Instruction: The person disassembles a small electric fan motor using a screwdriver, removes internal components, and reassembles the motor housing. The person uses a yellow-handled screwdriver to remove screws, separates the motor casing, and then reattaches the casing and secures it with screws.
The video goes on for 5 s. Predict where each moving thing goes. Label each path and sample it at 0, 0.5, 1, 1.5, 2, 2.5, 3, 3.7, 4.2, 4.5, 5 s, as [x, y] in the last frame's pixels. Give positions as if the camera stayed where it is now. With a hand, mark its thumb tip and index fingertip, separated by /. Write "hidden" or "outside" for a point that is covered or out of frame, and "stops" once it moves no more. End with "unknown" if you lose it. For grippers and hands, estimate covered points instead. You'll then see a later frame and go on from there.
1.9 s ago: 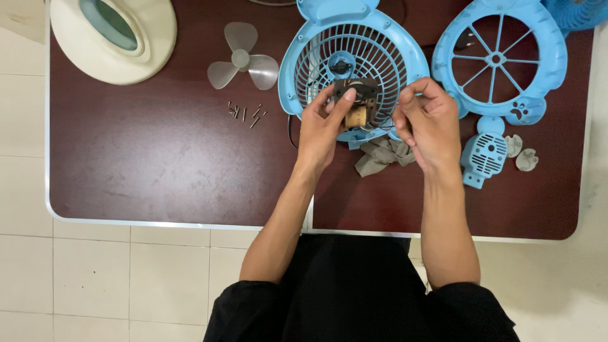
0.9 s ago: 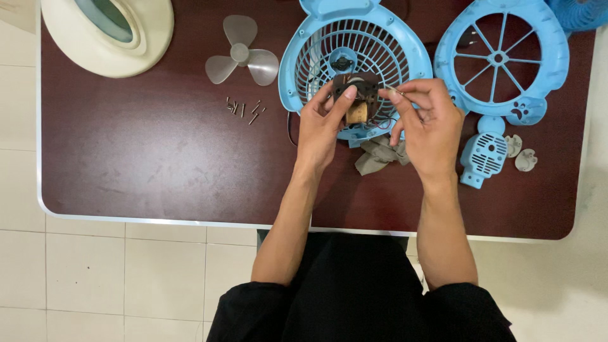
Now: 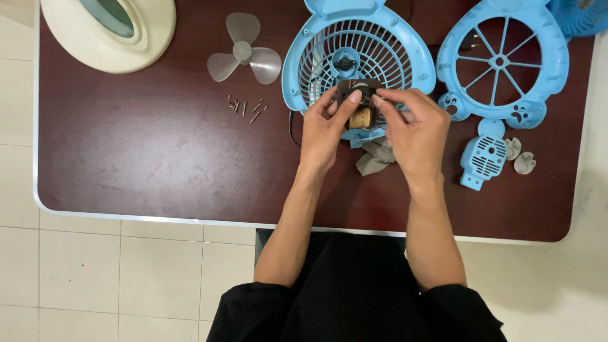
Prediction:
silver screw: [374, 94] [378, 93] [379, 96] [378, 98] [375, 100] [386, 100] [378, 104] [362, 100] [370, 102] [388, 101] [385, 97]
left hand: [354, 97]/[355, 86] [353, 96]/[354, 84] [354, 100]/[355, 85] [354, 99]/[355, 84] [357, 99]/[358, 84] [355, 101]/[358, 88] [349, 101]/[357, 86] [339, 100]/[356, 95] [342, 95]/[356, 84] [360, 103]/[361, 84] [355, 96]/[359, 81]
right hand: [377, 100]/[379, 93] [386, 94]/[385, 85] [382, 102]/[382, 86] [383, 105]/[382, 86] [379, 108]/[383, 103] [374, 107]/[389, 79] [375, 114]/[383, 89] [360, 124]/[383, 89] [369, 116]/[380, 92] [387, 105]/[386, 86] [391, 108]/[394, 79]

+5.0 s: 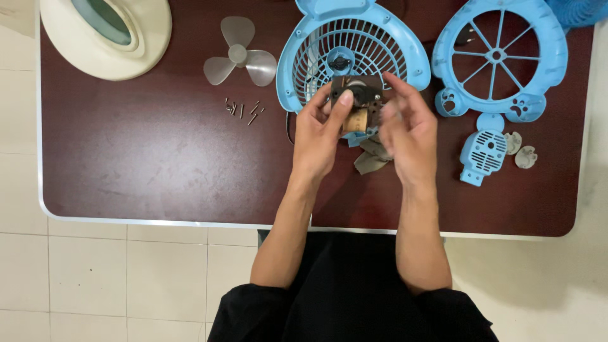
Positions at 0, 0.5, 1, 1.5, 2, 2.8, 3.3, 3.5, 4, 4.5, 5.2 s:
small fan motor with copper coil: [357, 103] [357, 102] [360, 104] [356, 105] [351, 105] [358, 104] [358, 102] [356, 104] [358, 104] [371, 104] [368, 105]
silver screw: [377, 97] [377, 93] hidden hidden hidden hidden [379, 93] [378, 96] [379, 105] [397, 95] [390, 98]
silver screw: hidden [410, 95] [385, 93] [353, 91] [351, 98] [347, 102] [340, 95] [343, 96] [349, 98] [357, 101] [347, 95]
left hand: [347, 97]/[352, 82] [349, 99]/[349, 84] [358, 105]/[354, 84] [359, 105]/[353, 82] [358, 106]/[352, 83] [360, 111]/[354, 85] [350, 104]/[349, 81] [338, 98]/[346, 86] [340, 101]/[341, 85] [337, 100]/[349, 88] [351, 98]/[357, 85]
right hand: [384, 107]/[386, 79] [403, 102]/[411, 73] [402, 98]/[412, 93] [364, 104]/[361, 88] [353, 100]/[354, 86] [346, 106]/[356, 100] [361, 104]/[367, 72] [357, 105]/[361, 76] [352, 111]/[366, 75] [370, 103]/[380, 70] [366, 107]/[381, 70]

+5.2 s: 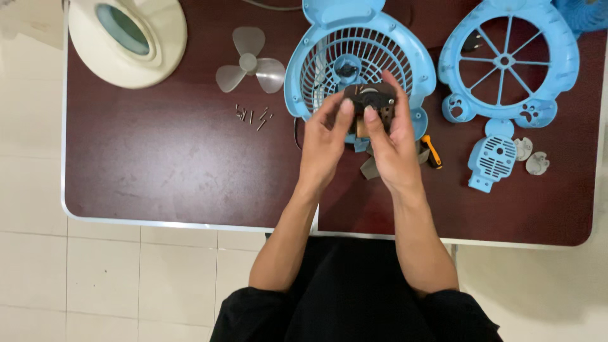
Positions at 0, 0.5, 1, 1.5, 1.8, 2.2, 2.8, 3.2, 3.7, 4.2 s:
small fan motor with copper coil: [370, 108] [360, 102] [371, 109] [376, 112] [376, 112] [367, 112] [351, 111] stops
yellow and black screwdriver: [430, 147] [430, 147] [430, 147] [442, 142] [461, 125] [447, 114] [415, 125] [413, 128] [403, 123] [396, 122]
silver screw: [391, 102] [382, 99] [388, 102] [391, 105] [393, 106] [384, 104] [373, 103] [372, 103] [368, 100] [367, 104]
silver screw: [348, 99] [341, 96] [353, 100] [356, 107] [358, 108] [348, 104] [336, 107] stops
left hand: [352, 102]/[359, 90] [352, 98]/[363, 91] [361, 103]/[368, 99] [366, 107]/[369, 98] [370, 107]/[371, 98] [358, 105]/[362, 97] [347, 107]/[343, 94] [346, 107]/[342, 92] stops
right hand: [367, 110]/[383, 74] [388, 103]/[381, 82] [442, 140]/[460, 134] [436, 146]/[450, 134] [452, 128]/[468, 120] [436, 120]/[452, 109] [410, 132]/[423, 124] [406, 132]/[423, 130] [394, 127]/[410, 118] [391, 135]/[412, 116]

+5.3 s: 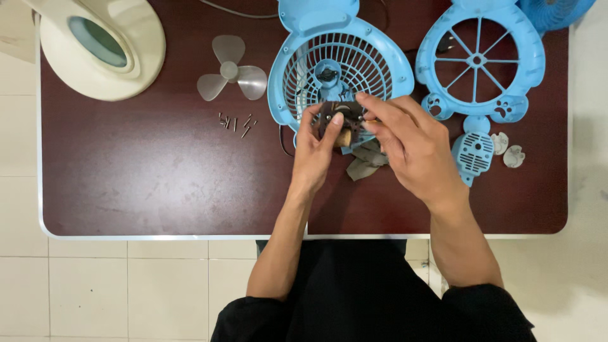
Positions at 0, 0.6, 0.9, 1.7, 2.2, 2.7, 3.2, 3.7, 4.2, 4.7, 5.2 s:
small fan motor with copper coil: [341, 123] [327, 115] [327, 115] [325, 115] [323, 111] [329, 114] stops
yellow and black screwdriver: [371, 116] [371, 126] [369, 126] [362, 128] [367, 132] [366, 116] [371, 125] [368, 126] [376, 120] [374, 124] [372, 126]
silver screw: [329, 118] [311, 109] [311, 110] [311, 110] hidden hidden hidden hidden hidden hidden hidden
left hand: [338, 118]/[333, 108] [322, 108]/[317, 97] [321, 110]/[319, 99] [319, 108]/[315, 98] [318, 106]/[317, 91] [328, 105]/[324, 90] [329, 104]/[326, 88] [326, 106]/[321, 89] [329, 107]/[323, 90] stops
right hand: [370, 123]/[363, 95] [365, 140]/[363, 112] [364, 146]/[359, 108] [355, 151]/[364, 125] [361, 151]/[368, 125] [356, 133]/[374, 112] [360, 137]/[381, 120] [367, 150]/[378, 115] [370, 132]/[394, 117] [369, 143]/[393, 112] [364, 137]/[378, 120]

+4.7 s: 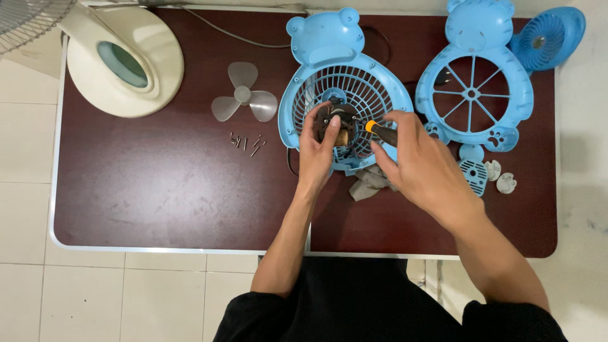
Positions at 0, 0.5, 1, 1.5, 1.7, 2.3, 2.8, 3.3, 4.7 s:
right hand: [374, 148]/[395, 121] [370, 143]/[382, 128] [371, 139]/[393, 127] [374, 144]/[387, 120] [378, 137]/[397, 125] [372, 144]/[388, 129] [377, 141]/[396, 128] [376, 150]/[384, 127] [372, 154]/[373, 131]

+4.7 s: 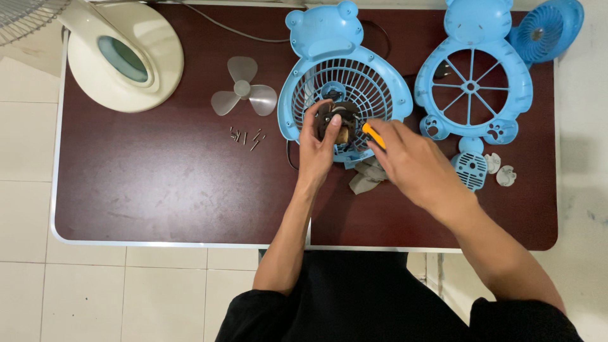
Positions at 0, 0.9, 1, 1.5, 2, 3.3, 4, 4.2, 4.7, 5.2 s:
small fan motor with copper coil: [337, 123] [336, 121] [336, 121] [337, 121] [337, 119] [344, 116] stops
yellow and black screwdriver: [373, 135] [375, 136] [376, 135] [376, 133] [375, 130] [379, 127] [370, 126] [368, 127] [362, 128] [361, 130]
left hand: [338, 118]/[331, 102] [338, 118]/[330, 99] [338, 118]/[331, 100] [338, 117]/[333, 100] [339, 116]/[332, 99] [343, 112]/[341, 91] [348, 119]/[346, 96] [349, 119]/[346, 97] [350, 124]/[347, 99] [345, 120]/[338, 105]
right hand: [370, 149]/[371, 124] [368, 142]/[370, 125] [366, 140]/[370, 125] [365, 135]/[370, 122] [365, 132]/[369, 121] [376, 140]/[384, 117] [366, 136]/[372, 115] [363, 137]/[374, 118] [354, 145]/[371, 117] [360, 144]/[367, 124]

